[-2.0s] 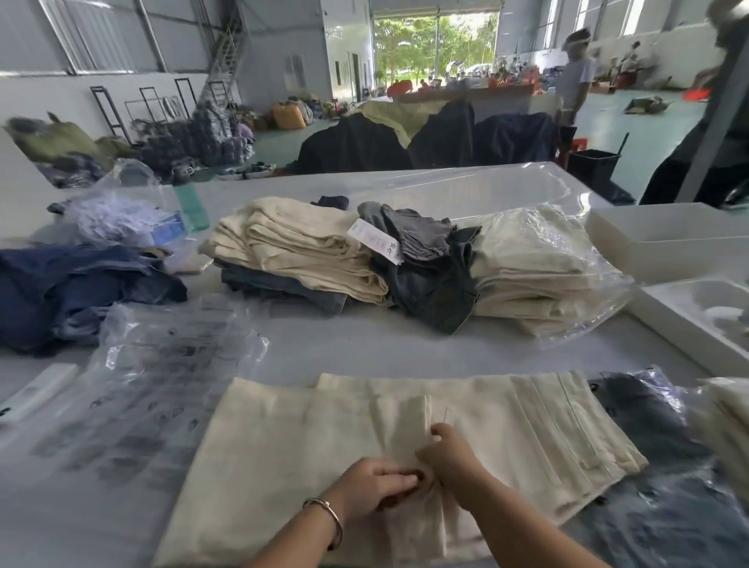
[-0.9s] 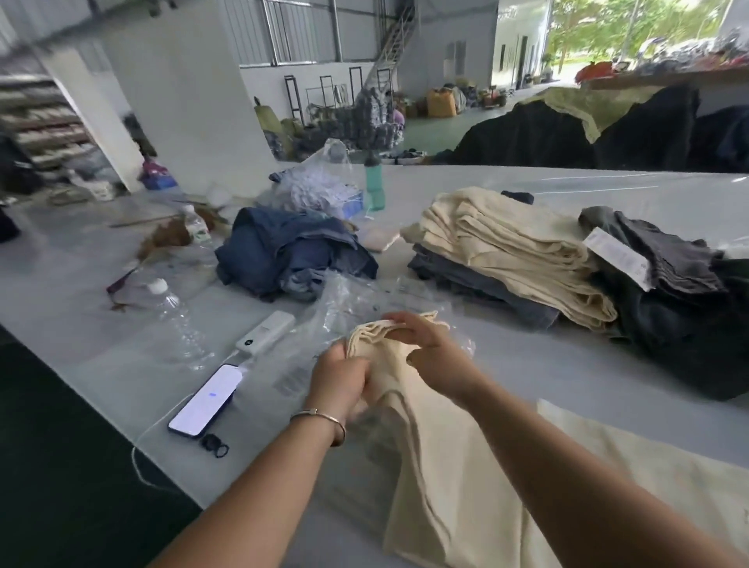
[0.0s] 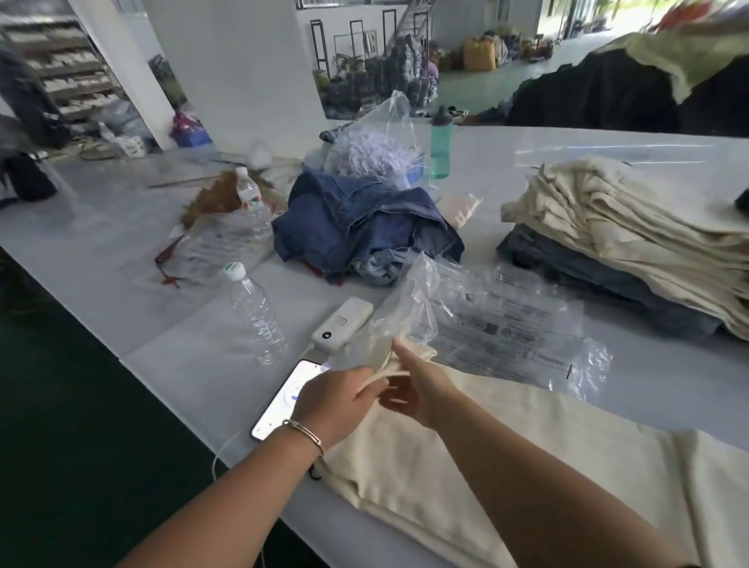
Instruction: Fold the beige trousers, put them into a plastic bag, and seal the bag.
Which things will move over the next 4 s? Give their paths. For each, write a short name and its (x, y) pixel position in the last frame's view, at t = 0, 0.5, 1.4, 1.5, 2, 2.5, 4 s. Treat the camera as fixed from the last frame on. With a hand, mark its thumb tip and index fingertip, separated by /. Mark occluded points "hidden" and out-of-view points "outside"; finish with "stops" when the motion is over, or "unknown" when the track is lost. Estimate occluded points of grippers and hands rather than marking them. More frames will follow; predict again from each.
beige trousers: (573, 468) (579, 471) (578, 468) (577, 464) (512, 457) (492, 453) outside
left hand: (383, 377)/(367, 380) (376, 340)/(353, 360) (385, 304)/(376, 327) (385, 302)/(382, 321) (348, 432)/(325, 414) (287, 387)/(282, 386) (575, 508)/(530, 481)
right hand: (386, 344)/(380, 370) (378, 368)/(374, 375) (387, 359)/(368, 322) (390, 350)/(393, 295) (401, 297)/(404, 308) (399, 288)/(403, 296) (723, 559)/(715, 523)

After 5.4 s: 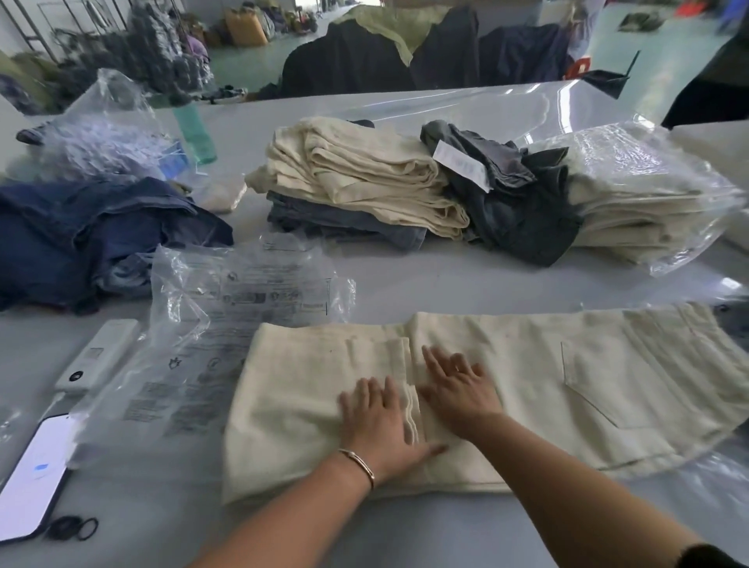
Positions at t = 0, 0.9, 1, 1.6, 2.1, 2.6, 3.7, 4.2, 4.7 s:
beige trousers: (491, 392) (488, 389) (488, 393) (481, 391) (479, 399) (499, 396) (485, 388) (464, 388) (462, 381)
left hand: (444, 439)/(387, 374) (431, 437)/(411, 419) (432, 441)/(402, 417) (416, 464)/(407, 465) (415, 429)/(409, 421) (426, 437)/(405, 441) (374, 391)/(374, 365) (410, 321)/(407, 315) (425, 325)/(416, 320)
right hand: (421, 384)/(424, 347) (451, 319)/(439, 307) (414, 339)/(412, 332) (390, 334)/(402, 322) (398, 363)/(414, 359) (408, 342)/(422, 352) (411, 448)/(454, 461) (448, 474)/(445, 470) (449, 500)/(450, 505)

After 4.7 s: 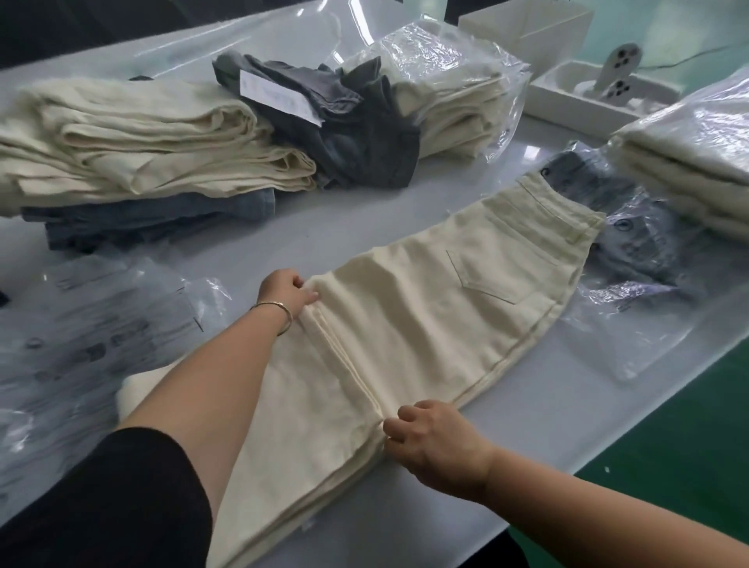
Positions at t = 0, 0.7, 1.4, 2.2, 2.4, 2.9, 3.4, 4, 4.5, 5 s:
beige trousers: (374, 334) (371, 340) (384, 335) (406, 340) (388, 356) (301, 403) (305, 403) (421, 343) (412, 348) (411, 346)
left hand: (316, 294)/(303, 293) (362, 347)/(338, 313) (427, 343)/(408, 314) (284, 426)/(278, 413) (260, 429)/(265, 430) (163, 454)/(163, 464) (162, 453)/(144, 467) (306, 360)/(299, 372) (300, 363)/(289, 382) (286, 357)/(261, 353)
right hand: (409, 455)/(412, 460) (401, 443)/(403, 435) (589, 236)/(603, 237) (521, 187)/(534, 190) (441, 157)/(463, 167) outside/(232, 530) (356, 326)/(389, 337) (520, 265)/(522, 273) (434, 283)/(429, 246) (436, 271)/(444, 235)

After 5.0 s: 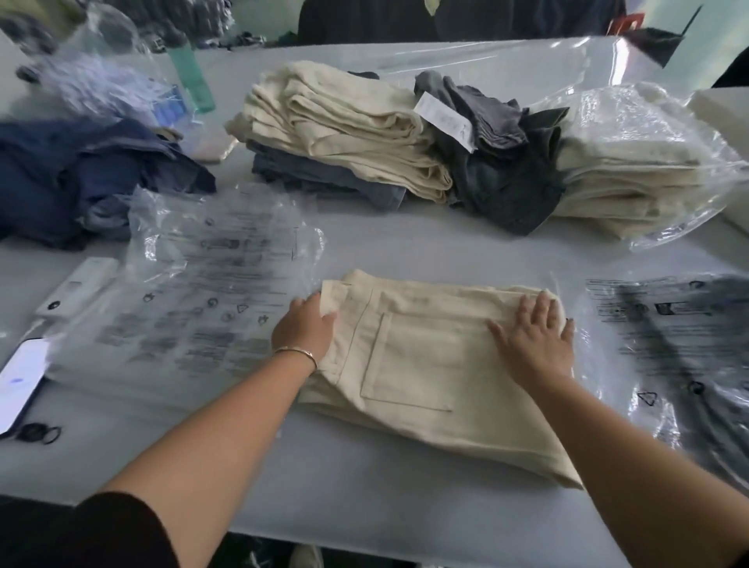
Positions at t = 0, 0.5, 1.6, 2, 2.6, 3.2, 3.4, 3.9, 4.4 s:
beige trousers: (435, 369) (446, 372) (451, 368) stops
clear printed plastic bag: (193, 299) (193, 299) (193, 299) (193, 299) (215, 304) (209, 298) (206, 301) (194, 306) (196, 326)
left hand: (332, 313)/(320, 301) (386, 353)/(391, 330) (392, 332)/(395, 307) (256, 347)/(248, 345) (221, 384)/(234, 373) (215, 339)/(230, 339) (236, 362)/(249, 340) (212, 347)/(208, 365) (279, 369)/(278, 378)
right hand: (492, 318)/(524, 292) (516, 304)/(519, 274) (492, 289)/(497, 271) (377, 368)/(387, 331) (379, 357)/(389, 334) (280, 362)/(285, 370) (239, 338)/(234, 365) (296, 288)/(299, 322) (320, 319)/(311, 342)

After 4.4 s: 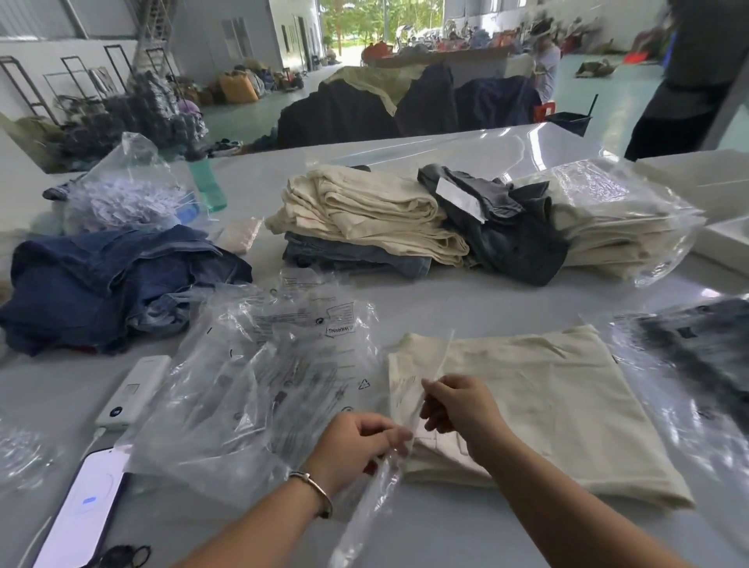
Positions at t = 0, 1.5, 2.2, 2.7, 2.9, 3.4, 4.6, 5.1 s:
beige trousers: (532, 410) (532, 410) (523, 409) (582, 425) (569, 438) (558, 439) (485, 451) (496, 383)
clear printed plastic bag: (281, 410) (372, 362) (339, 364) (323, 372) (311, 369) (309, 379) (276, 390) (298, 386)
left hand: (414, 432)/(410, 442) (478, 332)/(468, 332) (431, 319)/(420, 325) (387, 323)/(380, 332) (370, 326)/(363, 334) (370, 336)/(360, 346) (402, 284)/(391, 302) unknown
right hand: (424, 382)/(425, 403) (561, 469)/(547, 500) (571, 439)/(576, 423) (591, 352)/(582, 325) (504, 450)/(477, 391) (530, 442)/(505, 403) (498, 507)/(448, 455) (549, 407)/(497, 327)

